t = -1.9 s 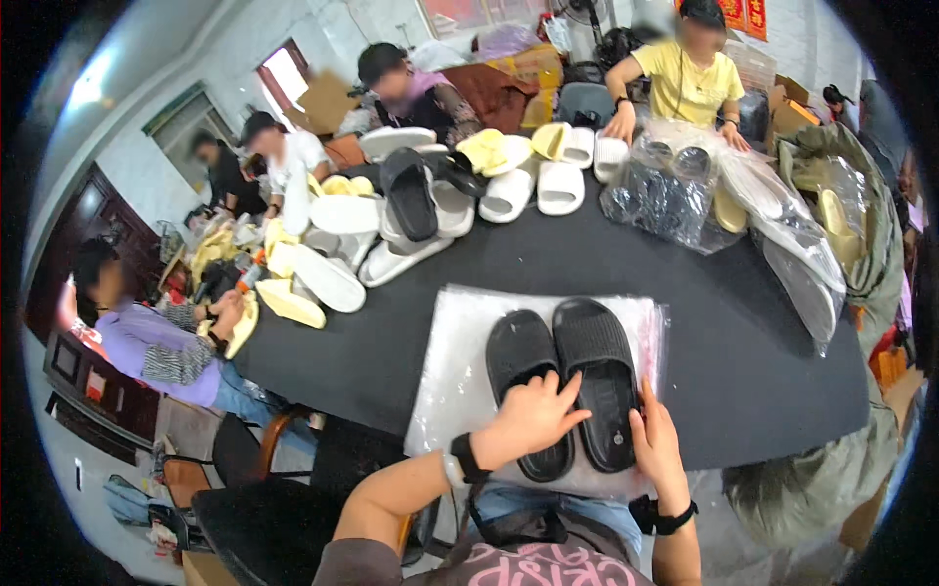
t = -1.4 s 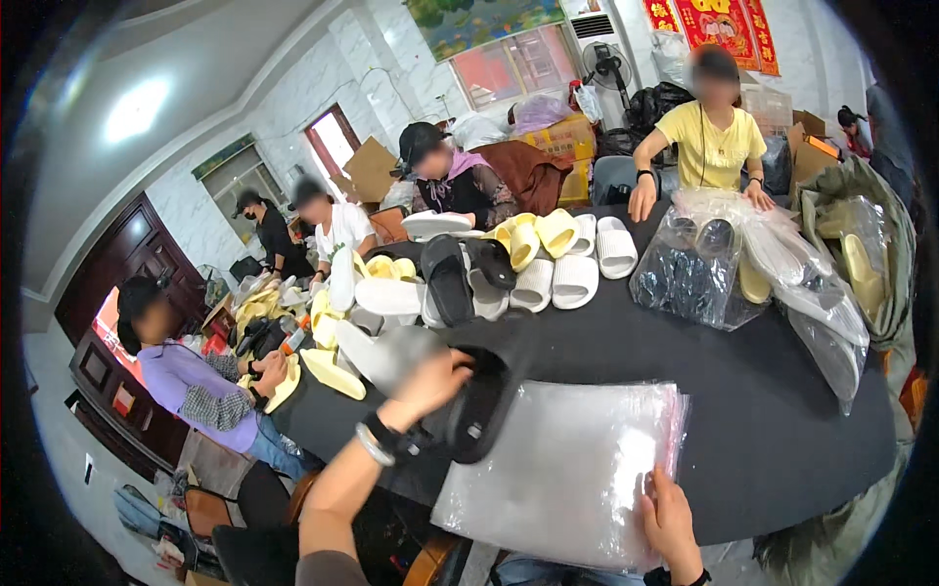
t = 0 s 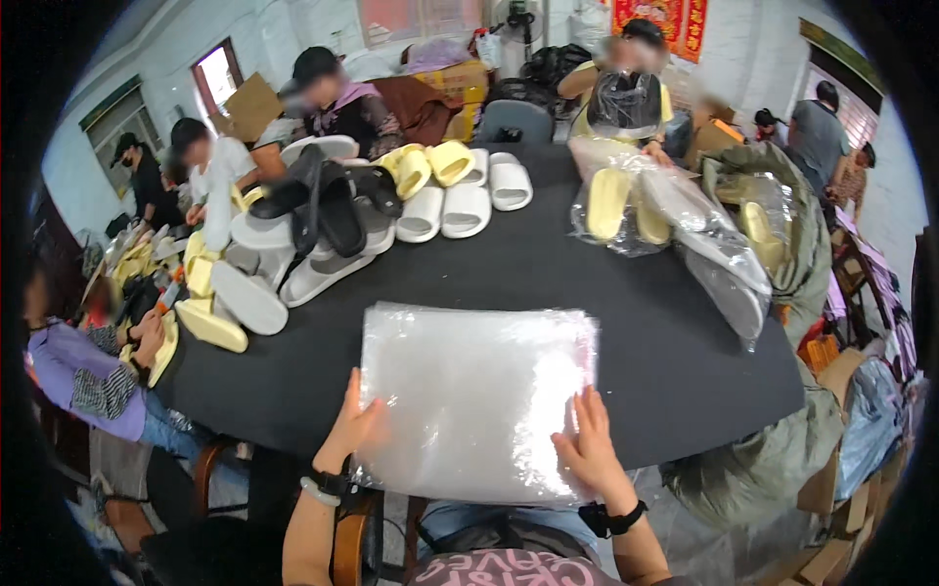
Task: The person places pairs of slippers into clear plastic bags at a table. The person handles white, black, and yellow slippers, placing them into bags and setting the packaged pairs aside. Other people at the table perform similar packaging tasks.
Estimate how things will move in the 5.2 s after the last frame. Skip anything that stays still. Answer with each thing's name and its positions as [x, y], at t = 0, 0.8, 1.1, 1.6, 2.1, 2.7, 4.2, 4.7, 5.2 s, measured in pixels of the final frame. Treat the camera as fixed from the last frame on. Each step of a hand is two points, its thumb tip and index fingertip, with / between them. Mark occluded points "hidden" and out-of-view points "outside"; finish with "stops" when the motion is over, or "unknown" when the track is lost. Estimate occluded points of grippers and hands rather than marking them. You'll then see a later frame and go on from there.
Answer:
pair of white slippers: [707, 246] [707, 246] [706, 237] [694, 284] [485, 248] [447, 398] [446, 403] [530, 374] [486, 407]
clear plastic bag: [712, 255] [712, 255] [709, 243] [691, 292] [427, 269] [438, 399] [450, 405] [542, 383] [472, 423]
left hand: [377, 402]/[353, 372] [472, 451]/[455, 407] [472, 448]/[459, 405] [474, 448]/[462, 407] [486, 446]/[467, 403] [478, 454]/[471, 418] [457, 465]/[448, 440] [409, 426]/[408, 401] [385, 421]/[429, 408]
right hand: [557, 437]/[578, 396] [618, 386]/[616, 358] [699, 267]/[701, 260] [709, 274]/[703, 274] [551, 245]/[540, 172] [620, 358]/[615, 340] [512, 430]/[480, 417] [595, 416]/[586, 378] [529, 493]/[498, 484]

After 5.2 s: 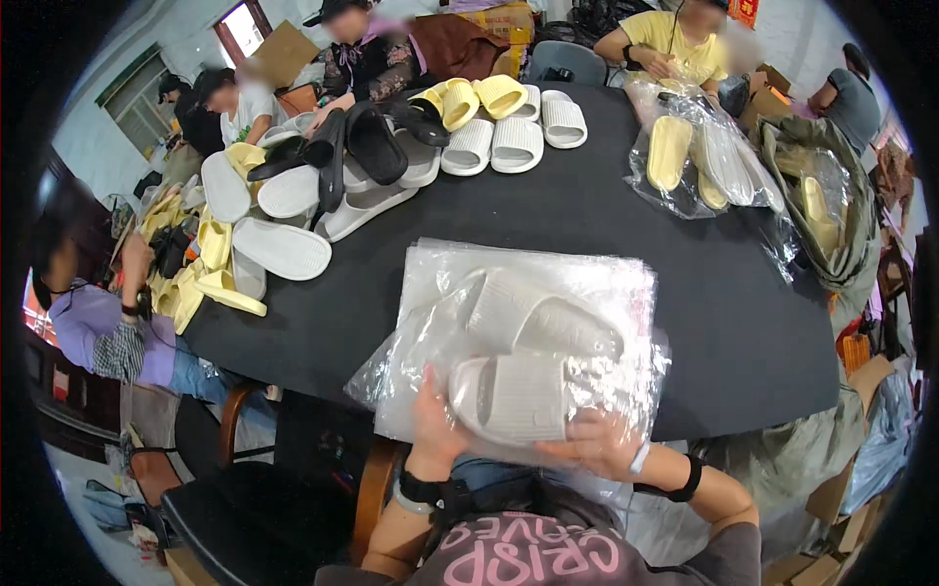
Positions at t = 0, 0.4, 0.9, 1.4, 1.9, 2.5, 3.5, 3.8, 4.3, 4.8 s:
pair of white slippers: [536, 359] [542, 362] [534, 355] [617, 380] [788, 301] [553, 343] [499, 219] [411, 113] [420, 133] [420, 133]
clear plastic bag: [516, 374] [523, 371] [522, 363] [498, 365] [537, 353] [525, 355] stops
left hand: [422, 367]/[470, 354] [364, 369]/[381, 336] [412, 369]/[415, 346] [329, 378]/[327, 364] [418, 407]/[405, 377] [434, 411]/[419, 368] [436, 222]/[448, 207] [378, 113]/[386, 110] [410, 205]/[406, 191] [397, 368]/[402, 354]
right hand: [569, 456]/[539, 445] [584, 402]/[567, 362] [539, 369]/[511, 342] [642, 415]/[630, 387] [784, 327]/[801, 285] [565, 366]/[559, 326] [613, 424]/[616, 381] [606, 433]/[607, 392] [619, 429]/[605, 397] [620, 410]/[616, 399]

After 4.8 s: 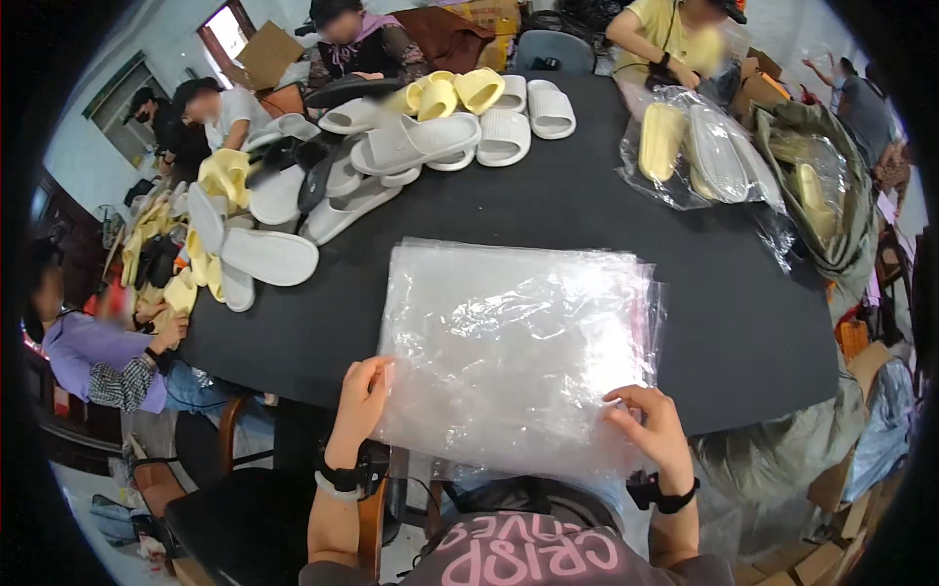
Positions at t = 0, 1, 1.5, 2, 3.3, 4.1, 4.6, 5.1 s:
clear plastic bag: [516, 363] [516, 382] [524, 385] [520, 371] [518, 352] [526, 346] [536, 347] [536, 340]
left hand: [386, 374]/[391, 359] [386, 302]/[393, 301] [399, 276]/[408, 275] [393, 302]/[403, 296] [401, 374]/[392, 332] [441, 393]/[423, 352] [445, 394]/[426, 354] [454, 398]/[426, 350]
right hand: [614, 410]/[610, 399] [648, 465]/[629, 453] [645, 375]/[620, 380] [672, 351]/[646, 336] [662, 346]/[633, 340] [424, 262]/[429, 244] [414, 253]/[417, 241] [598, 258]/[586, 230]

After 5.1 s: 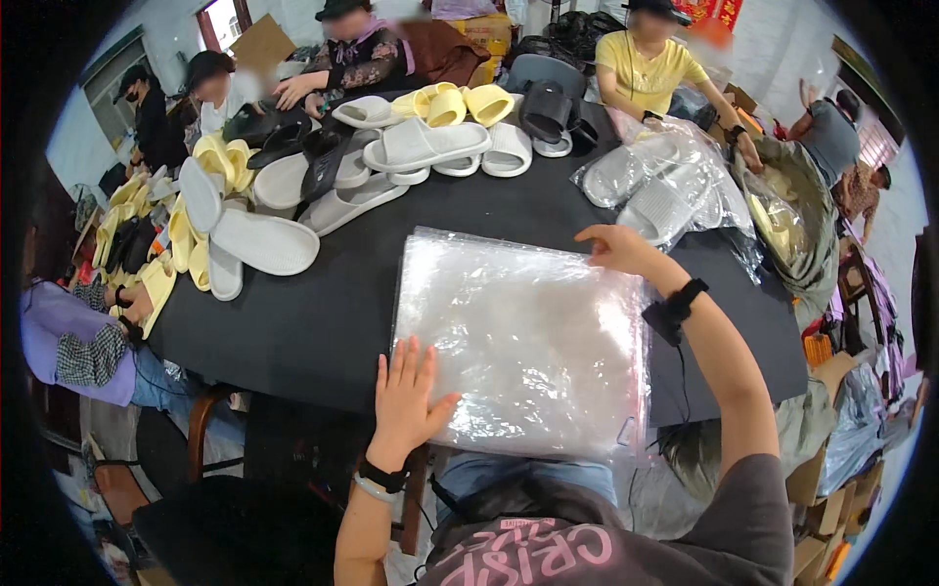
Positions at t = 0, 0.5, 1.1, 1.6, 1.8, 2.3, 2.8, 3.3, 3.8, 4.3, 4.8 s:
clear plastic bag: [525, 344] [507, 351] [507, 351] [507, 351] [507, 351] [507, 351] hidden hidden hidden hidden hidden
pair of white slippers: [650, 188] [650, 188] [650, 188] [633, 189] [630, 192] [556, 275] [520, 332] [502, 354] [521, 351] [499, 355] [507, 350]
clear plastic bag: [653, 188] [653, 188] [653, 188] [638, 191] [637, 193] [581, 275] [542, 330] [533, 355] [551, 355] [529, 356] [533, 352]
left hand: [457, 396]/[429, 347] [450, 402]/[428, 353] [491, 408]/[474, 357] [499, 400]/[480, 353] [504, 399]/[487, 354] [509, 403]/[496, 362] [489, 418]/[486, 384] [414, 412]/[409, 377] [400, 421]/[385, 399] [372, 403]/[362, 374] [426, 366]/[417, 334]
right hand: [592, 265]/[581, 239] [571, 458]/[559, 412] [658, 375]/[651, 319] [647, 209]/[653, 201] [655, 184]/[660, 183] [625, 323]/[643, 316] [605, 400]/[624, 350] [631, 407]/[630, 403] [676, 376]/[651, 391] [667, 404]/[638, 423] [569, 388]/[545, 374]

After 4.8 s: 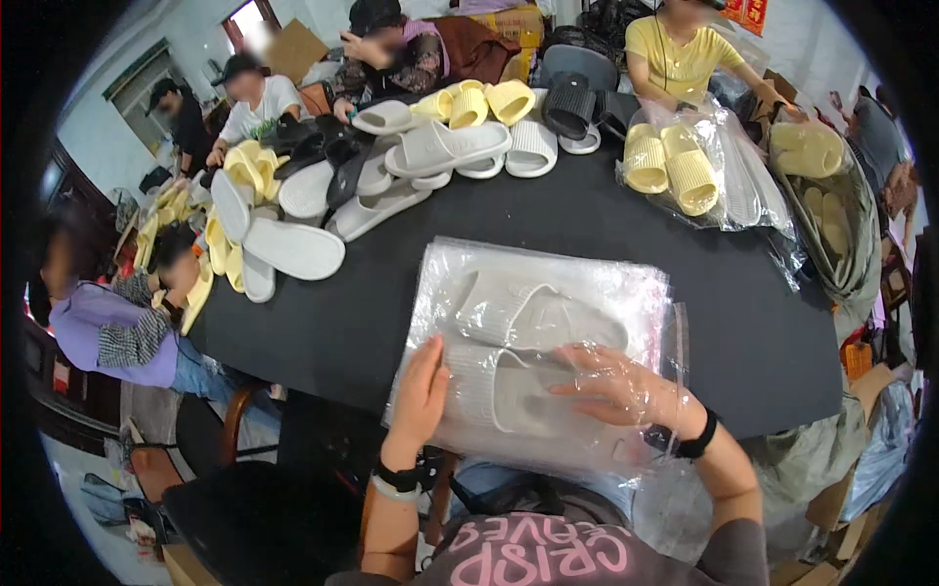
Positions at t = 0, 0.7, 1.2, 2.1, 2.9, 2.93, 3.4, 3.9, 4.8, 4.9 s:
pair of white slippers: [528, 356] [566, 364] [722, 358] [576, 361] [567, 364] [566, 364] [423, 268] [271, 167] [305, 135] [305, 135]
left hand: [443, 371]/[436, 338] [461, 375]/[437, 337] [472, 374]/[434, 333] [466, 377]/[439, 335] [592, 392]/[581, 357] [589, 393]/[577, 359] [398, 305]/[404, 267] [299, 149]/[282, 124] [403, 341]/[396, 321] [414, 348]/[405, 324]
right hand: [581, 403]/[557, 387] [585, 393]/[573, 381] [740, 389]/[736, 381] [590, 399]/[578, 371] [654, 377]/[654, 342] [653, 377]/[652, 343] [617, 423]/[627, 372] [618, 424]/[618, 386] [641, 401]/[665, 362] [635, 403]/[660, 364]

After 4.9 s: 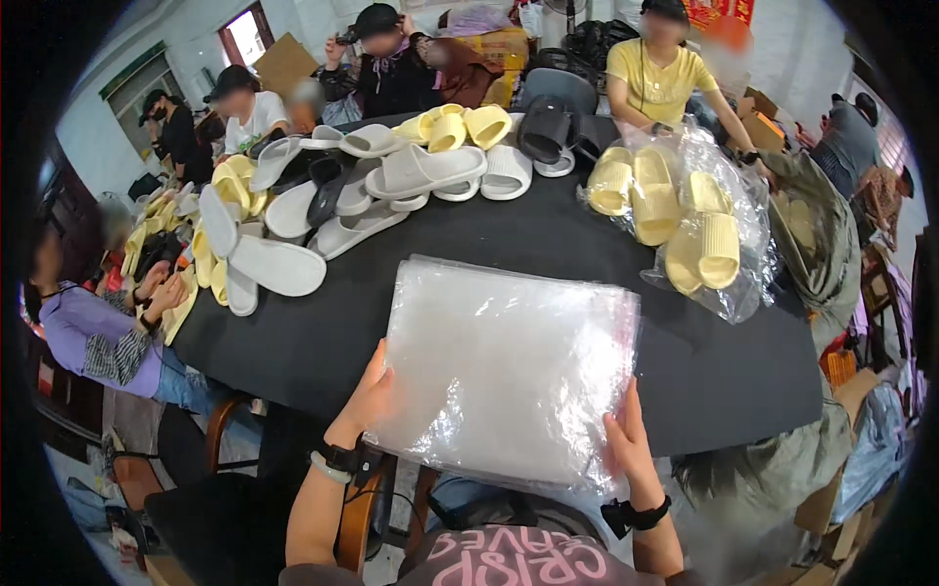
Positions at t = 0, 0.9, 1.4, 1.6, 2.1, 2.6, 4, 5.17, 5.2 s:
stack of clear plastic bags: [506, 374] [509, 371] [507, 370] [507, 370] [507, 370] [514, 363] [501, 361] [496, 336] [496, 336]
left hand: [389, 363]/[382, 340] [399, 385]/[377, 340] [406, 389]/[382, 339] [464, 438]/[461, 388] [478, 477]/[485, 414] [465, 442]/[491, 406] [486, 449]/[508, 413] [456, 431]/[481, 382] [456, 431]/[481, 383]
right hand: [606, 417]/[631, 379] [624, 366]/[645, 338] [603, 415]/[626, 368] [591, 422]/[601, 381] [611, 396]/[602, 348] [456, 270]/[481, 251] [471, 291]/[466, 284] [576, 400]/[568, 338] [582, 402]/[576, 340]

